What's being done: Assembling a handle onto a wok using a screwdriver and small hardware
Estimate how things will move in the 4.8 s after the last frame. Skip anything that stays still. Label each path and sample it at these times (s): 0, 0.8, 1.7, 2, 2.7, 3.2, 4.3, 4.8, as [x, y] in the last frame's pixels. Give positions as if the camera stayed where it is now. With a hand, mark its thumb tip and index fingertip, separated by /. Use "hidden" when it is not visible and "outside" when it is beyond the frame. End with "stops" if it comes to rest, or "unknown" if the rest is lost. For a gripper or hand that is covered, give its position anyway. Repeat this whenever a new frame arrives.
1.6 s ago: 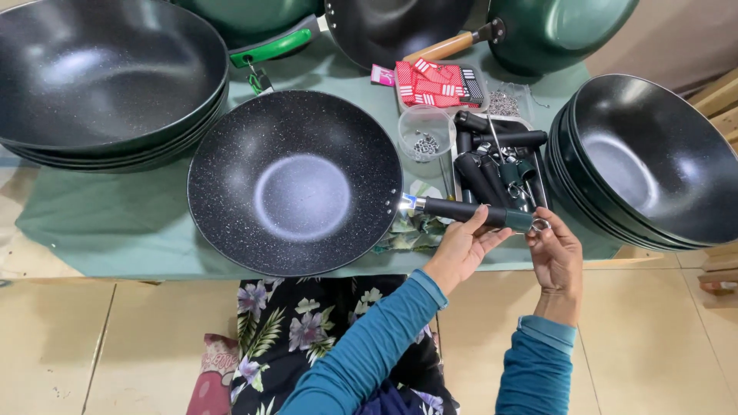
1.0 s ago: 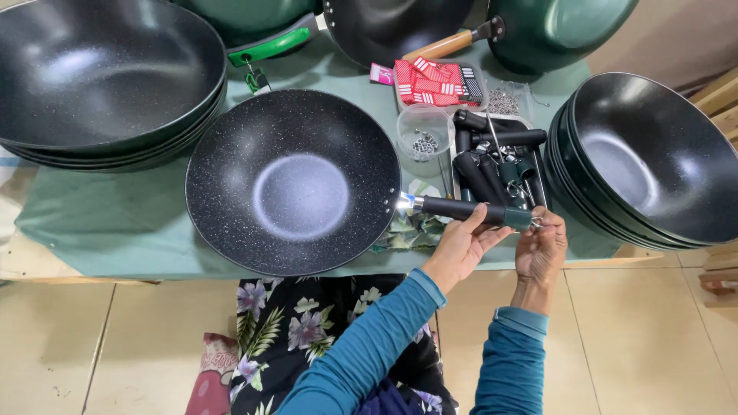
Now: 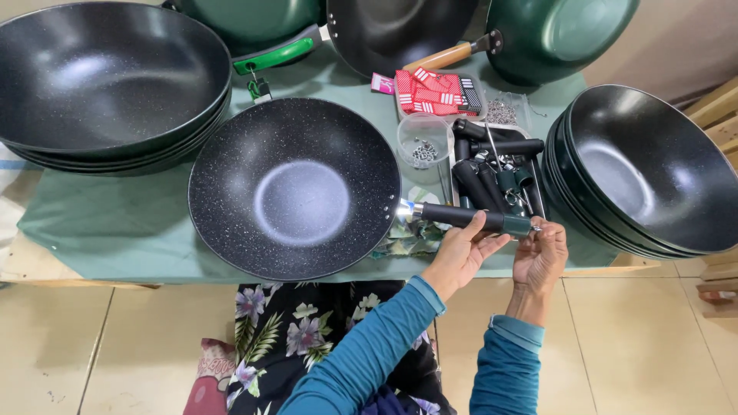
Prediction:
right hand: [551, 225]/[545, 229] [547, 218]/[542, 230] [542, 231]/[539, 210] [545, 227]/[534, 216] [552, 227]/[538, 211] [542, 221]/[534, 221] [542, 218]/[531, 222] [545, 215]/[531, 205]

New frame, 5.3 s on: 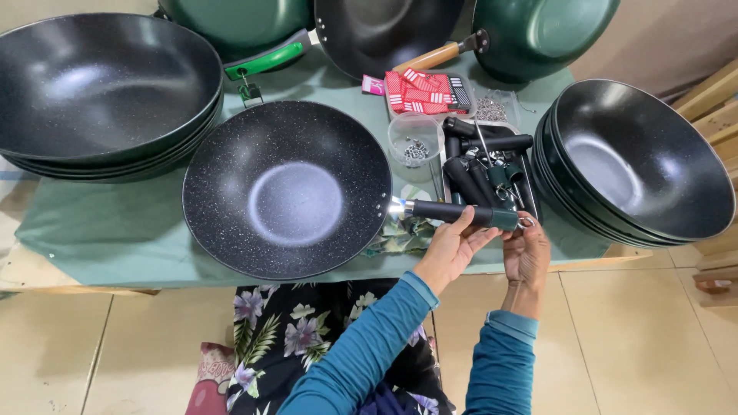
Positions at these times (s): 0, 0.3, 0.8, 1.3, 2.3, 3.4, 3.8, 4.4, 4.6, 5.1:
right hand: [532, 226]/[522, 212] [533, 225]/[521, 212] [530, 221]/[518, 213] [533, 216]/[518, 212] [522, 207]/[521, 209] [518, 220]/[524, 209] [517, 217]/[520, 212] stops

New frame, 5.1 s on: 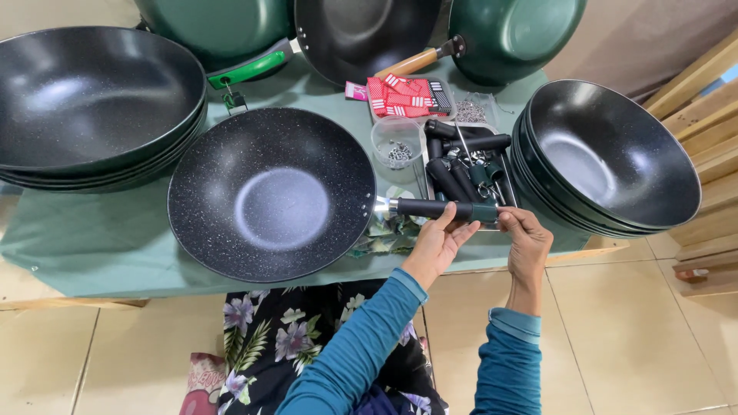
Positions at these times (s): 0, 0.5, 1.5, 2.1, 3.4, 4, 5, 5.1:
speckled black wok with black handle: [273, 196] [273, 195] [261, 170] stops
metal ring-head screw: [500, 216] [501, 215] [479, 191] stops
thin tag string with clasp: hidden hidden hidden hidden hidden [487, 91] [475, 44] [474, 44]
left hand: [453, 201]/[458, 211] [454, 204]/[460, 215] [394, 125]/[407, 117] [379, 86]/[387, 83] [394, 91]/[393, 87] [399, 100]/[398, 94] [399, 82]/[399, 77] [396, 83]/[398, 80]
right hand: [501, 212]/[501, 210] [501, 213]/[502, 210] [444, 119]/[441, 114] [414, 91]/[412, 89] [425, 72]/[428, 78] [466, 99]/[466, 103] [483, 39]/[486, 39] [476, 39]/[478, 40]

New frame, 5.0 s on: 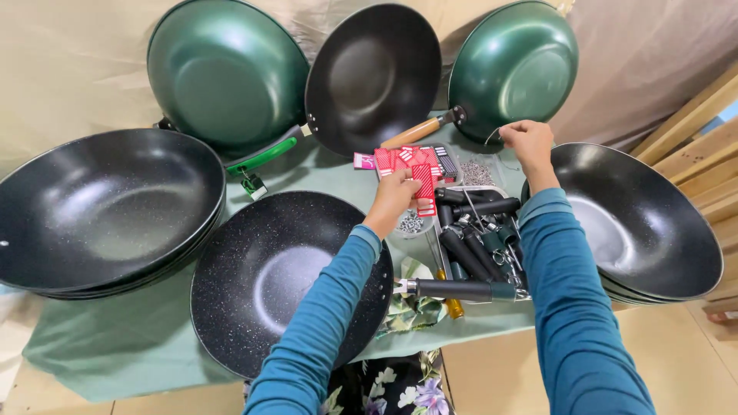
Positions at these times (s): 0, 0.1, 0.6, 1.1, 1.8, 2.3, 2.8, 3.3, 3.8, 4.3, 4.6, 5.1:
red and white striped tag: [423, 191] [423, 195] [396, 310] [381, 403] outside outside [372, 413] outside outside outside outside outside
thin tag string with clasp: [492, 136] [494, 141] [437, 295] [397, 386] [380, 407] [373, 408] [376, 407] [379, 409] [377, 406] [378, 399] [404, 411] [402, 404]
left hand: [421, 180]/[420, 172] [419, 184]/[420, 177] [395, 294]/[396, 271] [379, 386]/[383, 355] [372, 397]/[379, 379] [369, 391]/[376, 378] [373, 394]/[378, 381] [378, 401]/[379, 392] [377, 398]/[379, 388] [376, 400]/[380, 380] stops
right hand: [501, 132]/[503, 130] [496, 137]/[497, 137] [447, 299]/[443, 286] [403, 394]/[403, 381] outside/[383, 405] [371, 410]/[372, 411] [374, 408]/[375, 410] [377, 408]/[377, 413] [378, 411]/[375, 411] [385, 404]/[378, 401] [390, 407]/[396, 393] [386, 402]/[392, 384]

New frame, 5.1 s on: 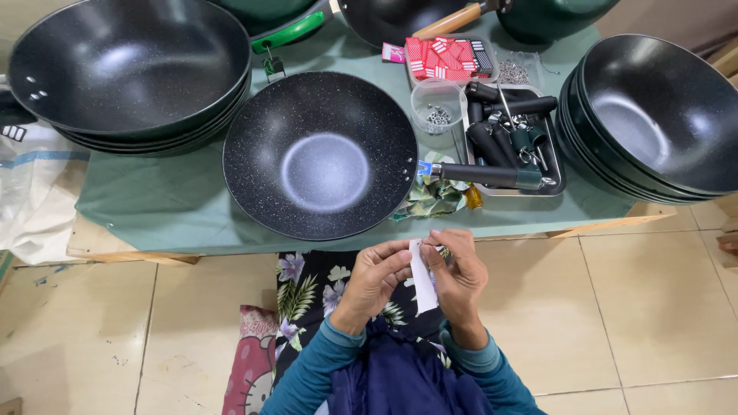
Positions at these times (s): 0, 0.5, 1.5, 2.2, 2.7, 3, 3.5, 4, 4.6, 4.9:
red and white striped tag: [422, 276] [422, 276] [423, 274] [447, 261] [469, 237] [492, 197] [526, 200] hidden hidden hidden
thin tag string with clasp: [438, 248] [437, 247] [435, 249] [454, 237] [479, 232] [503, 225] [537, 215] [545, 194] [548, 190] [550, 188]
left hand: [410, 253]/[417, 241] [410, 252]/[418, 241] [415, 252]/[419, 238] [445, 242]/[449, 234] [473, 234]/[474, 229] [489, 221]/[490, 218] [518, 206]/[516, 205] [533, 198]/[532, 201] [542, 198]/[541, 198] [546, 201]/[542, 199]
right hand: [422, 247]/[431, 230] [421, 248]/[432, 230] [422, 245]/[431, 229] [451, 240]/[462, 230] [478, 236]/[483, 224] [508, 231]/[508, 224] [546, 223]/[548, 219] [555, 194]/[554, 188] [547, 188]/[590, 182] [549, 190]/[583, 185]

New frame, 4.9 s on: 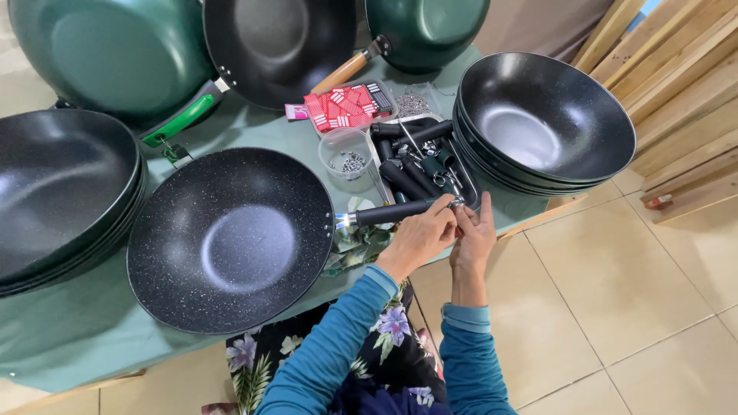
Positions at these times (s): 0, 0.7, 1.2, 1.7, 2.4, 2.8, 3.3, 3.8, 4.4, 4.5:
thin tag string with clasp: [454, 209] [459, 204] [462, 201] [464, 209] [465, 220] hidden hidden hidden [454, 225] [453, 223]
left hand: [450, 224]/[446, 224] [457, 220]/[450, 218] [459, 226]/[455, 223] [463, 227]/[463, 223] [465, 234]/[465, 229] [464, 233]/[463, 229] [461, 233]/[460, 230] [459, 235]/[456, 231] [445, 228]/[444, 227] [447, 227]/[445, 224]
right hand: [457, 209]/[488, 195] [456, 204]/[478, 190] [457, 198]/[460, 188] [437, 212]/[462, 199] [454, 219]/[463, 213] [465, 222]/[464, 217] [460, 225]/[453, 215] [462, 225]/[458, 219] [459, 223]/[460, 219] [455, 225]/[457, 221]

